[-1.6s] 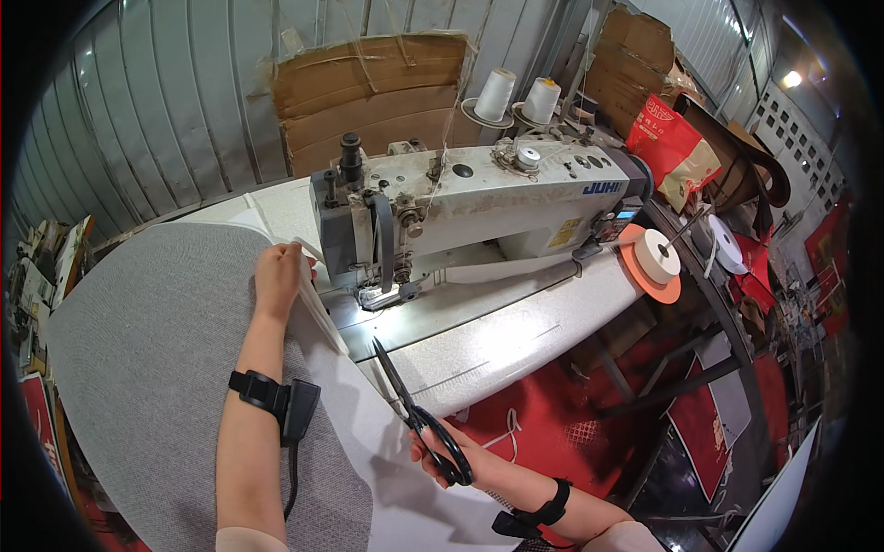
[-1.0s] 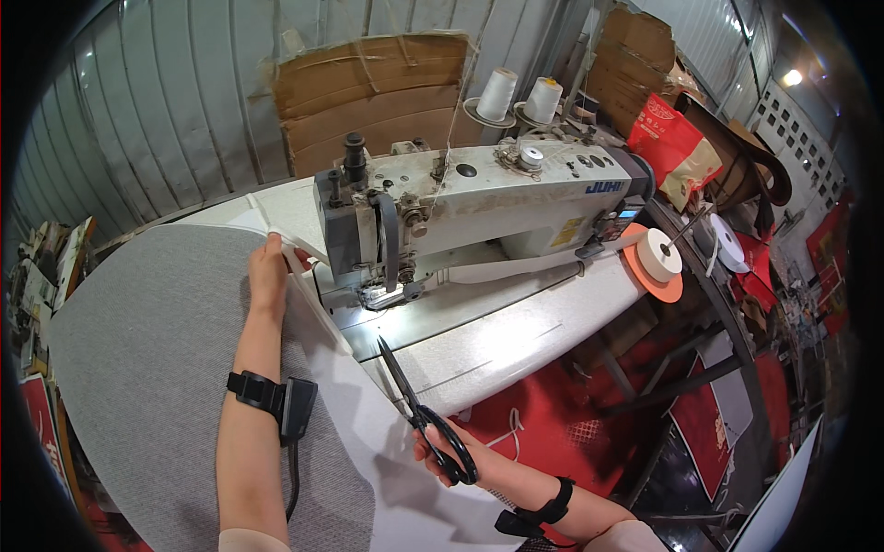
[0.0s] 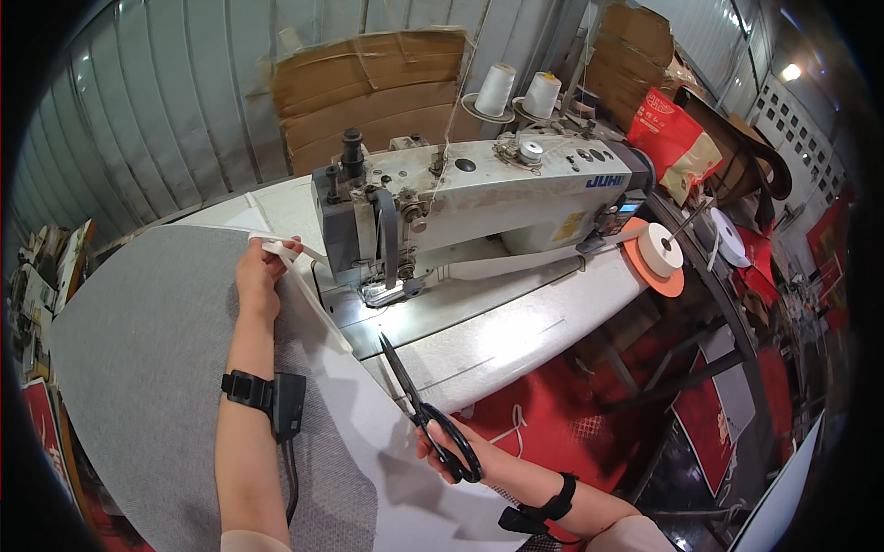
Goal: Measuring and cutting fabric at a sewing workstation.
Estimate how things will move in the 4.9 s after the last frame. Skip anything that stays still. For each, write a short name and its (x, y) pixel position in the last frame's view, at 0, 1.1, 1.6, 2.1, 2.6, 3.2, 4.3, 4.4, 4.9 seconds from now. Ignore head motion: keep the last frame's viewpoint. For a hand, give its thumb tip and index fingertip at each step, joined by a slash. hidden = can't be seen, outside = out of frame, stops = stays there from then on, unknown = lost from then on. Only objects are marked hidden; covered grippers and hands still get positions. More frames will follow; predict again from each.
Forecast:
black-handled scissors: (423, 410) (461, 354) (452, 313) (466, 300) (466, 306) (446, 370) stops
white binding tape strip: (280, 248) (261, 247) (260, 249) (259, 250) (260, 249) (265, 245) (331, 274) (334, 275) (338, 272)
left hand: (253, 236)/(286, 241) (236, 242)/(273, 236) (237, 240)/(275, 243) (238, 239)/(275, 242) (239, 240)/(276, 241) (242, 241)/(275, 232) (326, 281)/(328, 270) (327, 273)/(331, 268) (327, 264)/(323, 264)
right hand: (425, 420)/(423, 437) (457, 366)/(465, 363) (446, 318)/(468, 310) (460, 302)/(481, 298) (462, 316)/(483, 304) (447, 399)/(476, 379) (452, 404)/(474, 378) stops

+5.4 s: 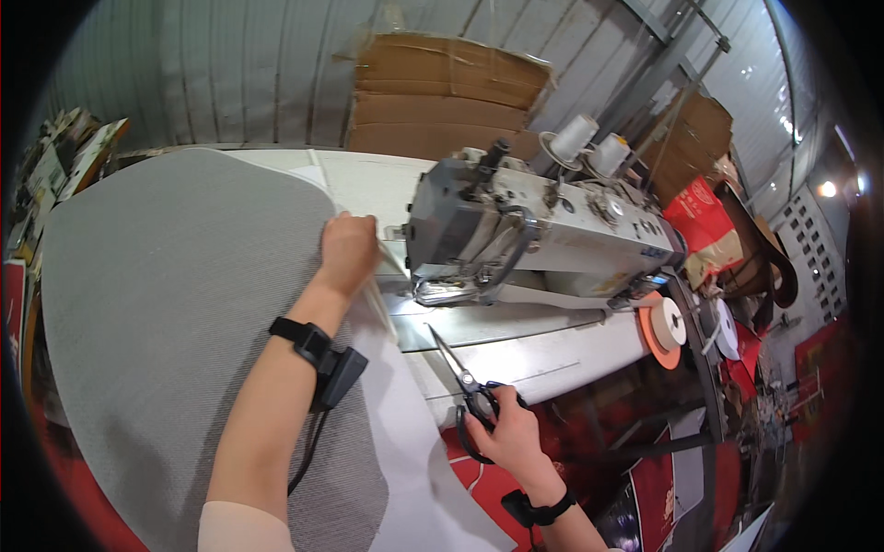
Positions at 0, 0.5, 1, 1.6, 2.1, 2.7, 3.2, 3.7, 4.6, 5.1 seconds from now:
white binding tape strip: (383, 250) (378, 241) (369, 229) (384, 229) (383, 226) (370, 218) (367, 224) (352, 211) (334, 203) (334, 202)
left hand: (369, 237)/(369, 234) (373, 229)/(365, 227) (363, 209)/(357, 216) (379, 225)/(371, 229) (377, 216)/(372, 226) (363, 205)/(362, 220) (352, 197)/(360, 216) (331, 193)/(352, 196) (315, 187)/(332, 186) (315, 188)/(331, 184)

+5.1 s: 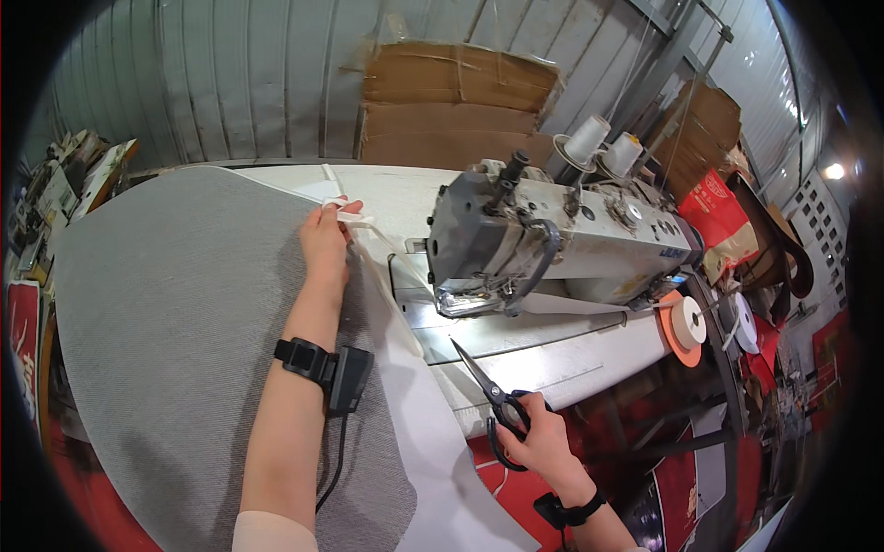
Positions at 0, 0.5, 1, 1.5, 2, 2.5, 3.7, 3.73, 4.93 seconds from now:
black-handled scissors: (496, 396) (499, 395) (499, 398) (507, 401) (519, 399) (527, 399) (507, 395) stops
white binding tape strip: (349, 217) (344, 210) (338, 208) (339, 205) (341, 201) (334, 194) (341, 198) (339, 199) (336, 192)
left hand: (330, 203)/(345, 198) (325, 200)/(338, 193) (319, 199)/(332, 190) (319, 197)/(332, 186) (321, 194)/(334, 184) (317, 191)/(331, 179) (331, 196)/(341, 186) (327, 197)/(336, 186) (334, 191)/(340, 184)
right hand: (496, 428)/(519, 405) (498, 426)/(522, 402) (499, 427)/(521, 405) (503, 431)/(526, 404) (511, 432)/(531, 404) (514, 431)/(536, 404) (518, 407)/(523, 378) (522, 393)/(526, 370) (526, 327)/(503, 306)

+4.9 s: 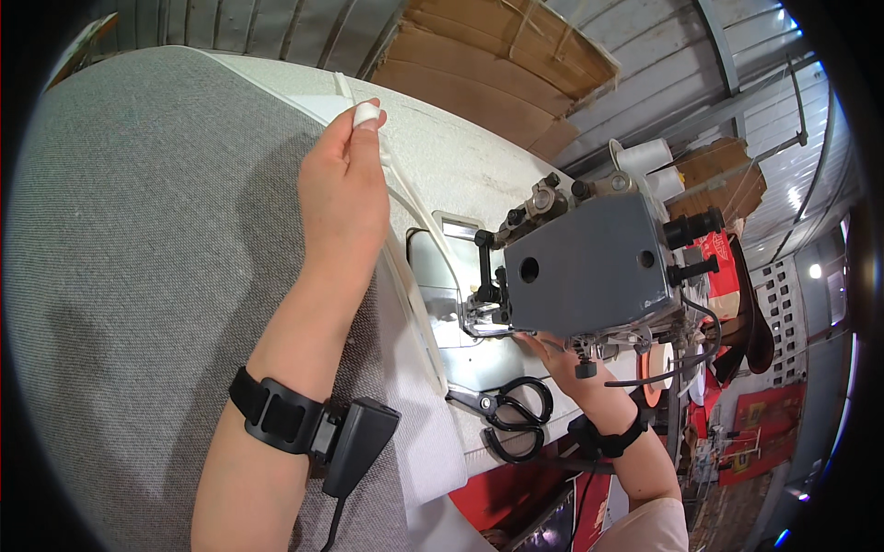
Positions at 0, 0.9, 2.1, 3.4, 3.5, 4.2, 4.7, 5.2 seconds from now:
black-handled scissors: (495, 408) (490, 405) (481, 437) (475, 428) (474, 428) (487, 439) (466, 408) (449, 369)
white binding tape strip: (369, 119) (364, 118) (317, 104) (422, 226) (424, 224) (429, 302) (338, 309) (335, 318)
left hand: (371, 116)/(375, 108) (361, 116)/(373, 105) (305, 97)/(323, 80) (403, 237)/(433, 191) (400, 234)/(429, 195) (417, 314)/(401, 286) (381, 279)/(358, 295) (383, 292)/(363, 300)
right hand: (534, 346)/(517, 316) (508, 432)/(526, 405) (505, 468)/(519, 441) (505, 465)/(518, 436) (504, 465)/(516, 436) (493, 491)/(500, 474) (514, 423)/(472, 465) (490, 360)/(461, 416)

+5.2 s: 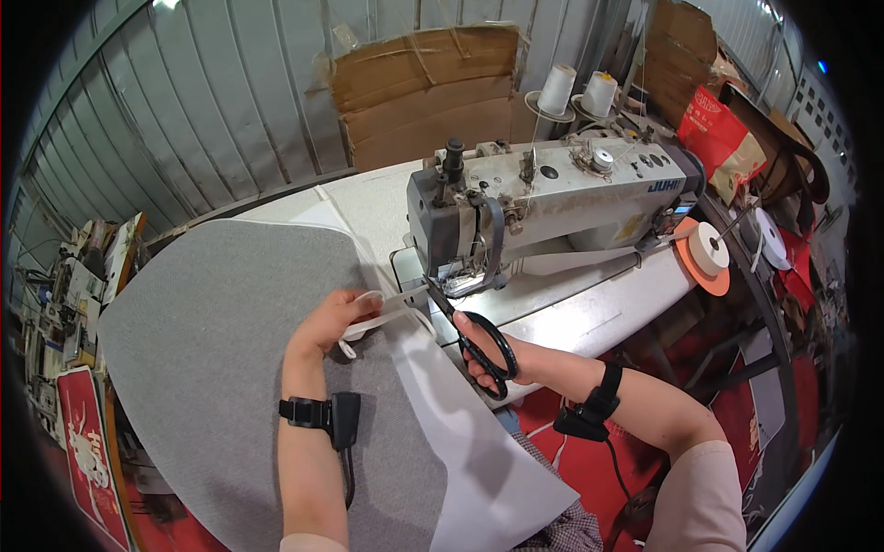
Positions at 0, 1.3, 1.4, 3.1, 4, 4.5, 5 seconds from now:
black-handled scissors: (464, 334) (347, 421) (354, 416) (331, 447) (359, 492) (367, 532) (358, 537)
large grey fabric panel with white backing: (265, 386) (239, 428) (238, 418) (313, 374) stops
white binding tape strip: (359, 323) (255, 453) (259, 446) (248, 510) (264, 546) (259, 548) (255, 551)
left hand: (375, 297)/(376, 308) (273, 454)/(264, 450) (277, 448)/(266, 445) (191, 499)/(185, 490) (288, 498)/(278, 501) (281, 510)/(274, 513) (277, 516)/(271, 517)
right hand: (458, 310)/(470, 360) (330, 462)/(352, 395) (329, 455)/(356, 383) (361, 449)/(360, 425) (360, 505)/(387, 516) (368, 540)/outside (361, 538)/outside

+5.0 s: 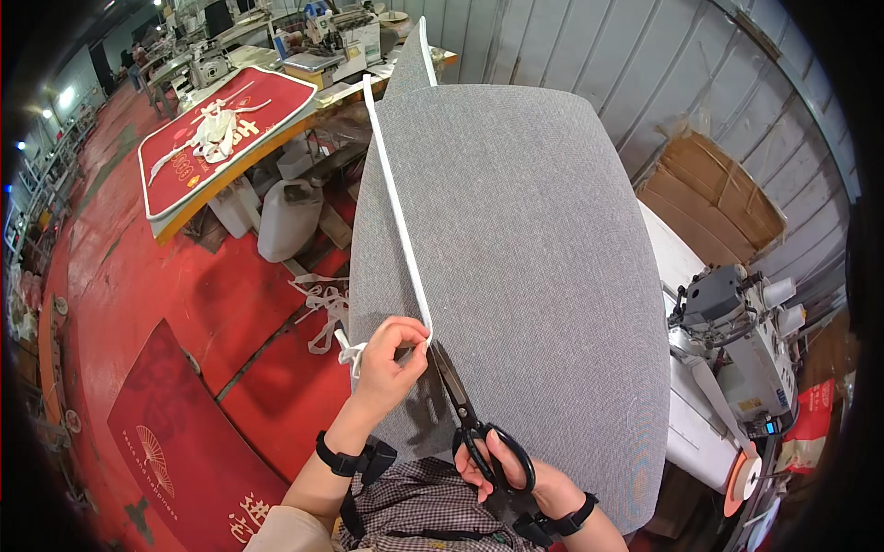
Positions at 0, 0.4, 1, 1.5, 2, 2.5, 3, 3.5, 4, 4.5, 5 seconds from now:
black-handled scissors: (471, 424) (472, 422) (470, 424) (469, 420) (471, 421) (474, 418) (469, 414) (592, 467) (677, 463) (705, 421) (705, 421)
white binding tape strip: (349, 351) (349, 350) (349, 350) (349, 350) (349, 350) (348, 351) (348, 350) (354, 338) (356, 334) (350, 337) (363, 342)
left hand: (423, 347)/(420, 343) (422, 347)/(419, 344) (421, 346)/(418, 343) (422, 348)/(419, 343) (420, 345)/(416, 340) (412, 344)/(409, 340) (412, 346)/(406, 343) (393, 321)/(390, 320) (396, 320)/(391, 326) (387, 317)/(384, 322) (457, 358)/(453, 354)
right hand: (489, 426)/(463, 469) (494, 423)/(464, 472) (492, 425)/(464, 474) (491, 421)/(462, 470) (494, 421)/(476, 471) (504, 418)/(477, 470) (501, 410)/(475, 465) (596, 482)/(571, 506) (666, 474)/(679, 479) (664, 434)/(680, 426) (443, 380)/(468, 331)

